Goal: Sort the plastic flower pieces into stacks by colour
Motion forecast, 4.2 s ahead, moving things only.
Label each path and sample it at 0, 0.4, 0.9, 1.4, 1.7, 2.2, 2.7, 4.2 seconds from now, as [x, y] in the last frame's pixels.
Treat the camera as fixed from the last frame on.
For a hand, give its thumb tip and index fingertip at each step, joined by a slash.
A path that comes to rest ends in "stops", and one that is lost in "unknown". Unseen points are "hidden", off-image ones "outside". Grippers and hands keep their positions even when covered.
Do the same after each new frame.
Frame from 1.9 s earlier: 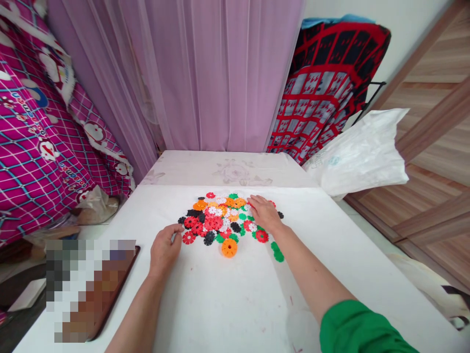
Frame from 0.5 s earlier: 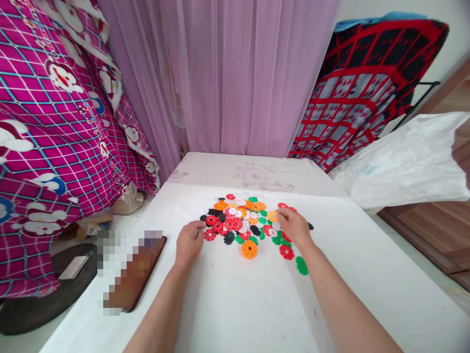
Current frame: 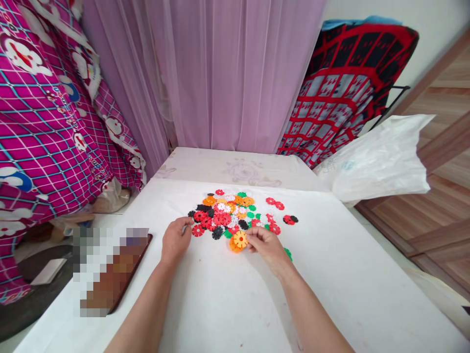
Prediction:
stack of orange flower pieces: [235, 245] [235, 245] [237, 243] [237, 244] [237, 244] [237, 242] [260, 234] [289, 200]
light orange flower piece: [241, 238] [237, 242] [237, 241] [237, 242] [237, 242] [237, 240] [259, 232] [288, 199]
right hand: [243, 235]/[245, 236] [248, 234]/[247, 239] [236, 254]/[241, 225] [234, 248]/[240, 224] [235, 252]/[244, 227] [233, 244]/[243, 225] [255, 238]/[263, 219] [292, 208]/[297, 199]

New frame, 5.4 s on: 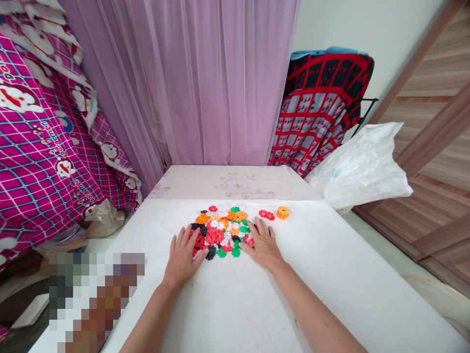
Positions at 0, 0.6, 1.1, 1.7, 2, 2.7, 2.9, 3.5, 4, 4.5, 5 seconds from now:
orange flower piece: hidden hidden hidden hidden hidden [226, 229] [226, 229] [224, 229] [228, 254] stops
orange flower piece: hidden hidden hidden hidden hidden hidden hidden [188, 246] [188, 246] [187, 249] [229, 254]
left hand: [203, 248]/[199, 230] [218, 249]/[214, 233] [203, 228]/[196, 215] [213, 257]/[223, 249] [203, 252]/[205, 244] [217, 258]/[216, 241] [216, 261]/[221, 249] [185, 251]/[191, 239] [161, 239]/[163, 230] [162, 238]/[163, 230] [166, 238]/[164, 229]
right hand: [242, 243]/[247, 223] [233, 238]/[228, 231] [229, 232]/[228, 217] [232, 241]/[225, 232] [235, 248]/[232, 252] [236, 249]/[230, 238] [233, 257]/[227, 252] [222, 232]/[222, 225] [228, 260]/[226, 256] [185, 255]/[183, 248] [232, 258]/[232, 248]

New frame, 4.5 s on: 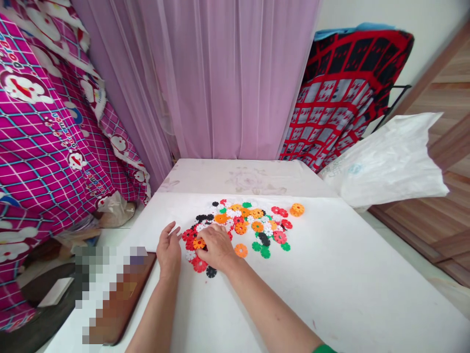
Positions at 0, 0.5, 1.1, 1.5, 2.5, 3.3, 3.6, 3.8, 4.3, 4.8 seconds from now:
orange flower piece: [199, 243] [241, 250] [241, 250] [241, 251] hidden hidden hidden hidden hidden hidden
orange flower piece: [258, 227] [258, 227] [258, 227] [256, 227] [242, 247] stops
light orange flower piece: hidden hidden hidden hidden hidden hidden [269, 225] [273, 225] [274, 228] [251, 239]
left hand: [175, 232]/[174, 224] [178, 231]/[176, 222] [182, 231]/[179, 222] stops
right hand: [197, 249]/[196, 242] [245, 254]/[244, 244] [242, 256]/[241, 243] [254, 234]/[254, 229] [243, 253]/[244, 240] [263, 234]/[260, 233] [270, 228]/[267, 222] [273, 224]/[270, 221] [274, 231]/[272, 228] [254, 235]/[254, 234]

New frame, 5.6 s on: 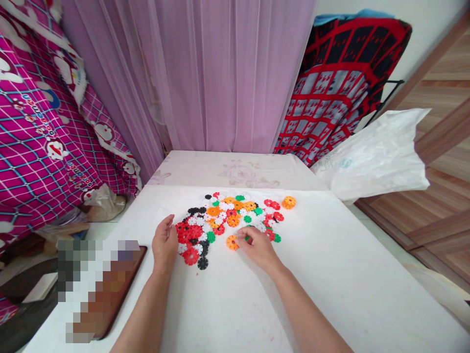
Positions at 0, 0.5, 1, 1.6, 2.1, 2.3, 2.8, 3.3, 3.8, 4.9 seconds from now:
orange flower piece: [233, 221] [233, 221] [233, 221] [237, 224] [234, 241] [234, 241] [233, 242] [234, 241] [234, 242] hidden
light orange flower piece: [250, 206] [250, 206] [250, 206] [250, 206] [250, 206] [250, 206] [250, 206] [250, 206] [251, 205] [234, 241]
left hand: [173, 226]/[173, 216] [178, 222]/[180, 215] [162, 222]/[160, 212] [182, 224]/[182, 215] stops
right hand: [238, 239]/[236, 236] [232, 249]/[230, 234] [242, 226]/[239, 222] [237, 230]/[236, 220] [236, 247]/[232, 234] [236, 246]/[232, 233] [235, 248]/[232, 235] [234, 249]/[232, 234] [252, 209]/[250, 201] [237, 246]/[232, 239]

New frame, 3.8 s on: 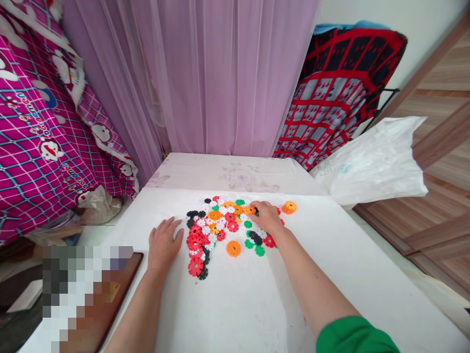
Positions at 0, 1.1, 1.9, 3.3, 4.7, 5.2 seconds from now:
light orange flower piece: [251, 210] [234, 247] [233, 247] hidden hidden hidden
orange flower piece: hidden [247, 210] [245, 216] [235, 246] [234, 248] hidden
orange flower piece: hidden hidden hidden hidden [252, 216] [235, 246]
right hand: [252, 214]/[250, 206] [237, 253]/[233, 245] [245, 219]/[242, 214] [238, 254]/[232, 236] [252, 221]/[251, 214] [239, 253]/[233, 245]

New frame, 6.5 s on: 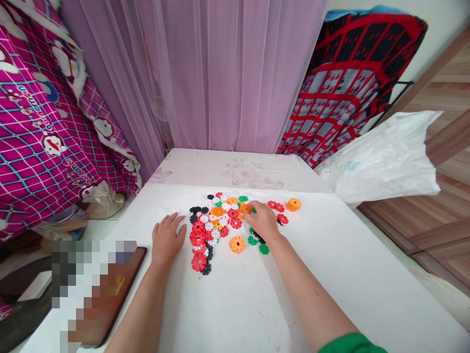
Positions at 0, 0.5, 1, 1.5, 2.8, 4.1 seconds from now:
orange flower piece: [246, 208] [243, 241] [239, 242] [237, 245] hidden hidden
right hand: [247, 213]/[247, 207] [246, 248]/[242, 240] [242, 248]/[238, 239] [235, 226]/[231, 223] [243, 247]/[237, 229] [234, 215]/[227, 213]

